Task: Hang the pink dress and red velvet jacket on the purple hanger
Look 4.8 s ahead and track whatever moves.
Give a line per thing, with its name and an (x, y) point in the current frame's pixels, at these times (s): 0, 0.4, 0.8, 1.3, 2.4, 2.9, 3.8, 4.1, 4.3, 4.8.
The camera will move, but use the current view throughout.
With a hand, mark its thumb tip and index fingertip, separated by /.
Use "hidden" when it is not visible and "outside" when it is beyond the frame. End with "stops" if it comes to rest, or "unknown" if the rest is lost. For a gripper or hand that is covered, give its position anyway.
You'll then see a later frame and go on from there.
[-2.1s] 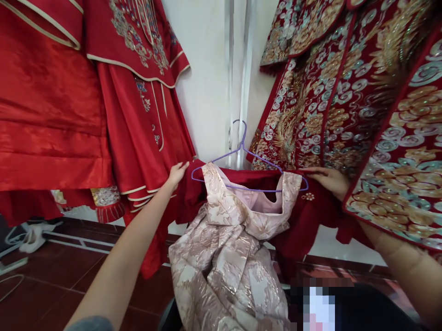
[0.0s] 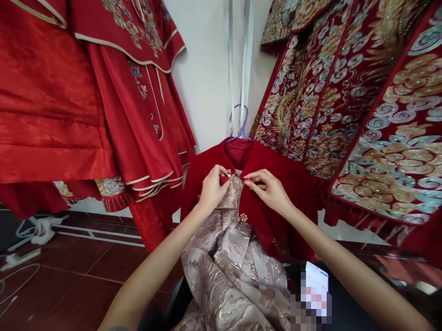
red velvet jacket: (262, 207) (253, 201) (252, 200) (250, 197) (249, 185) stops
left hand: (228, 179)/(228, 172) (231, 178)/(232, 175) (233, 180)/(235, 176) (238, 177)/(237, 176) (221, 186)/(234, 185) (214, 186)/(214, 185) (217, 192)/(210, 185) (216, 190)/(213, 183) stops
right hand: (248, 183)/(245, 179) (243, 177)/(239, 174) (243, 176)/(238, 174) (240, 176)/(241, 171) (254, 203)/(254, 194) (225, 204)/(223, 194) (220, 186)/(218, 183) stops

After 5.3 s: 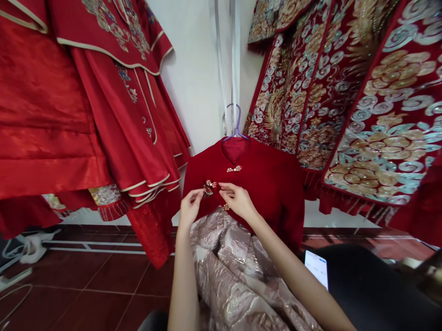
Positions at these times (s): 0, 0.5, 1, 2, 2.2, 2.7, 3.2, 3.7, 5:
left hand: (204, 193)/(205, 191) (207, 211)/(209, 210) (219, 221)/(220, 228) (219, 212)/(220, 211) (219, 213)/(218, 212) (218, 209)/(217, 209) (221, 212)/(219, 210) stops
right hand: (221, 191)/(217, 184) (227, 216)/(230, 211) (236, 216)/(237, 211) (226, 208)/(225, 205) (226, 209)/(225, 206) stops

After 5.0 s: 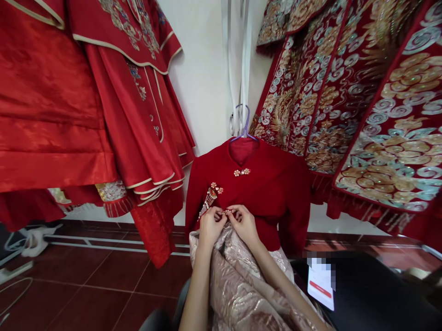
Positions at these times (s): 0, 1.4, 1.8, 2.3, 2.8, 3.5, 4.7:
left hand: (224, 216)/(224, 214) (223, 217)/(224, 214) (208, 205)/(206, 201) (223, 215)/(222, 212) (224, 215)/(222, 215) (225, 214)/(222, 213) (216, 191)/(219, 190)
right hand: (230, 213)/(228, 210) (229, 213)/(227, 210) (247, 200)/(244, 197) (229, 213)/(228, 207) (229, 215)/(226, 210) (229, 216)/(226, 210) (240, 215)/(242, 218)

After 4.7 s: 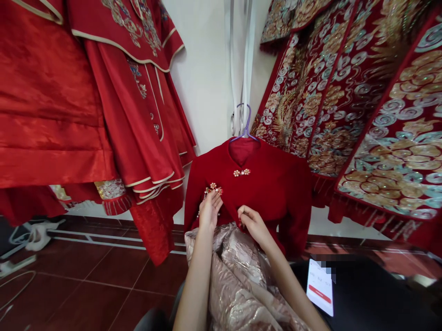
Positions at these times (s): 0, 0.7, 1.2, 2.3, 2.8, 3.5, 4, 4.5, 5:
red velvet jacket: (249, 191) (252, 190) (266, 193) (279, 203) (305, 202) (305, 226) (200, 211) stops
pink brocade dress: (235, 274) (235, 274) (235, 274) (235, 274) (235, 274) (235, 274) (247, 239) (243, 246) (243, 245)
left hand: (215, 191)/(218, 190) (228, 181)/(231, 184) (245, 174)/(244, 174) (216, 177)/(218, 163) (197, 165)/(200, 151) (196, 181)/(202, 186) (211, 154)/(212, 156) (199, 187)/(196, 191) (208, 167)/(209, 169)
right hand: (239, 216)/(241, 219) (246, 223)/(247, 225) (257, 229)/(259, 232) (248, 176)/(270, 154) (305, 164)/(300, 153) (305, 184)/(298, 178) (299, 161)/(293, 158) (312, 164)/(307, 162) (315, 207)/(309, 203)

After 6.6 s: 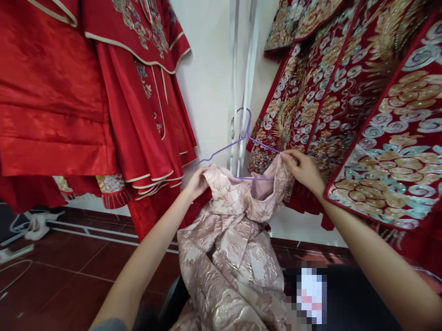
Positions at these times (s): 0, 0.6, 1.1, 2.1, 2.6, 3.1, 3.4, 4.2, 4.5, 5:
red velvet jacket: (195, 211) (195, 211) (195, 211) (195, 204) (193, 205) (288, 224) (288, 214) (296, 204) (298, 213) (281, 206)

